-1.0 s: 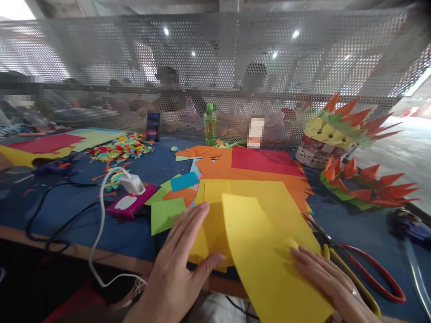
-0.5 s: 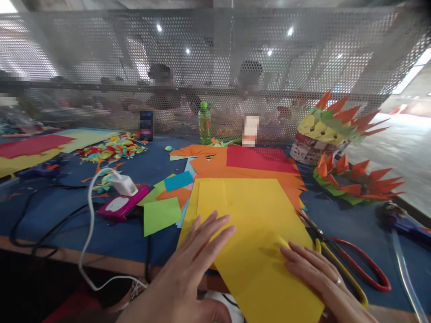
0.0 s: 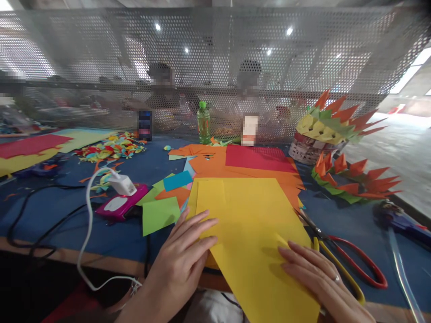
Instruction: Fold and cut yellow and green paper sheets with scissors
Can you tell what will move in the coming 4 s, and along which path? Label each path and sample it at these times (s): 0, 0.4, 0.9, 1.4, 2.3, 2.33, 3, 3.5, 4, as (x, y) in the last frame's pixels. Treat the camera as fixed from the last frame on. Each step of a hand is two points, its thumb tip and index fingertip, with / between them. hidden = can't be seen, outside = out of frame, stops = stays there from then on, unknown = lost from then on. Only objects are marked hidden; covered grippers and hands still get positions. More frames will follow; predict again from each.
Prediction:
yellow paper sheet: (259, 265) (254, 258) (253, 267) (248, 269) (240, 271) (241, 271) (233, 292) (251, 257) (238, 245)
left hand: (197, 243)/(220, 241) (196, 252)/(215, 256) (198, 271)/(214, 278) (185, 263)/(209, 263) (211, 279)/(236, 274) (213, 279)/(235, 277) (201, 289)/(219, 300) (193, 273)/(194, 241) (199, 263)/(222, 258)
right hand: (295, 291)/(286, 272) (293, 283)/(283, 252) (297, 291)/(286, 273) (297, 291)/(285, 274) unknown

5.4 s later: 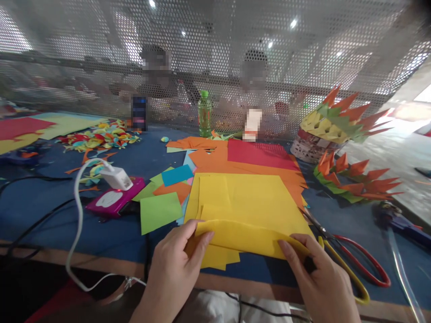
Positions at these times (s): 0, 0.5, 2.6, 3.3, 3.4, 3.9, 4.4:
yellow paper sheet: (249, 239) (258, 233) (245, 239) (248, 229) stops
left hand: (209, 233)/(204, 233) (196, 245)/(205, 232) (233, 263)/(252, 256) (201, 209)/(202, 194) (202, 207)/(201, 190) (210, 211)/(202, 187) (217, 209)/(209, 196)
right hand: (283, 245)/(288, 243) (303, 262)/(289, 253) unknown

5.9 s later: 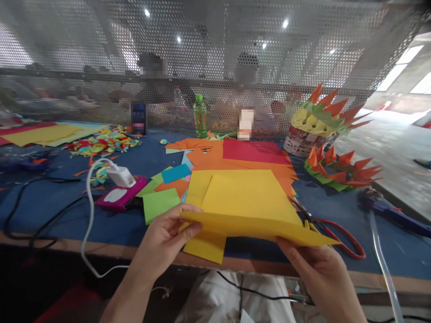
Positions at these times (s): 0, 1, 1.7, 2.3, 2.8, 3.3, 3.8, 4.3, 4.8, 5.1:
yellow paper sheet: (251, 226) (248, 218) (244, 217) stops
left hand: (205, 223)/(201, 219) (210, 222)/(214, 212) (214, 225)/(219, 207) (214, 223)/(218, 206) (213, 226)/(217, 207) (213, 224)/(217, 208) (214, 226)/(219, 208) (210, 220)/(218, 209) stops
right hand: (281, 241)/(276, 232) (276, 232)/(272, 234) (275, 225)/(275, 231) (275, 223)/(275, 233) (273, 224)/(273, 232) (274, 225)/(275, 234) (272, 228)/(275, 238) (272, 227)/(277, 241) (273, 228)/(276, 239) (272, 227)/(275, 237)

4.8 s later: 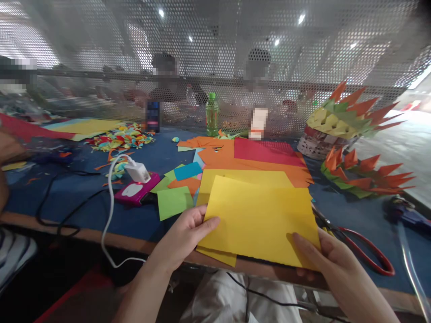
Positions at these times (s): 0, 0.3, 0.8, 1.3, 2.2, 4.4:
yellow paper sheet: (259, 221) (256, 220) (255, 220) (255, 219) (266, 241) (256, 234)
left hand: (224, 221)/(231, 210) (224, 221)/(230, 208) (224, 222)/(229, 207) (225, 224)/(228, 210) (232, 237)/(234, 223) (273, 259)/(264, 248)
right hand: (290, 234)/(291, 245) (289, 232)/(290, 243) (289, 234)/(289, 241) (291, 233)/(289, 240) (320, 255)/(301, 260) (331, 297)/(304, 279)

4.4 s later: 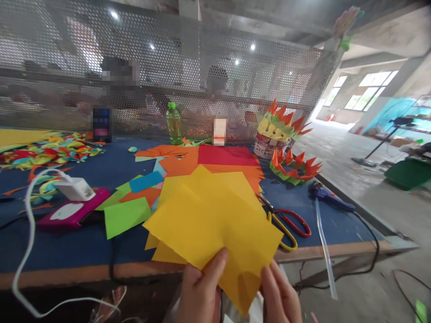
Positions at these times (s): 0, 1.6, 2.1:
yellow paper sheet: (212, 229) (194, 162) (193, 162)
scissors with red and yellow handles: (281, 220) hidden (338, 194)
left hand: (224, 247)/(219, 240) (202, 171)/(203, 165) (201, 171)/(201, 164)

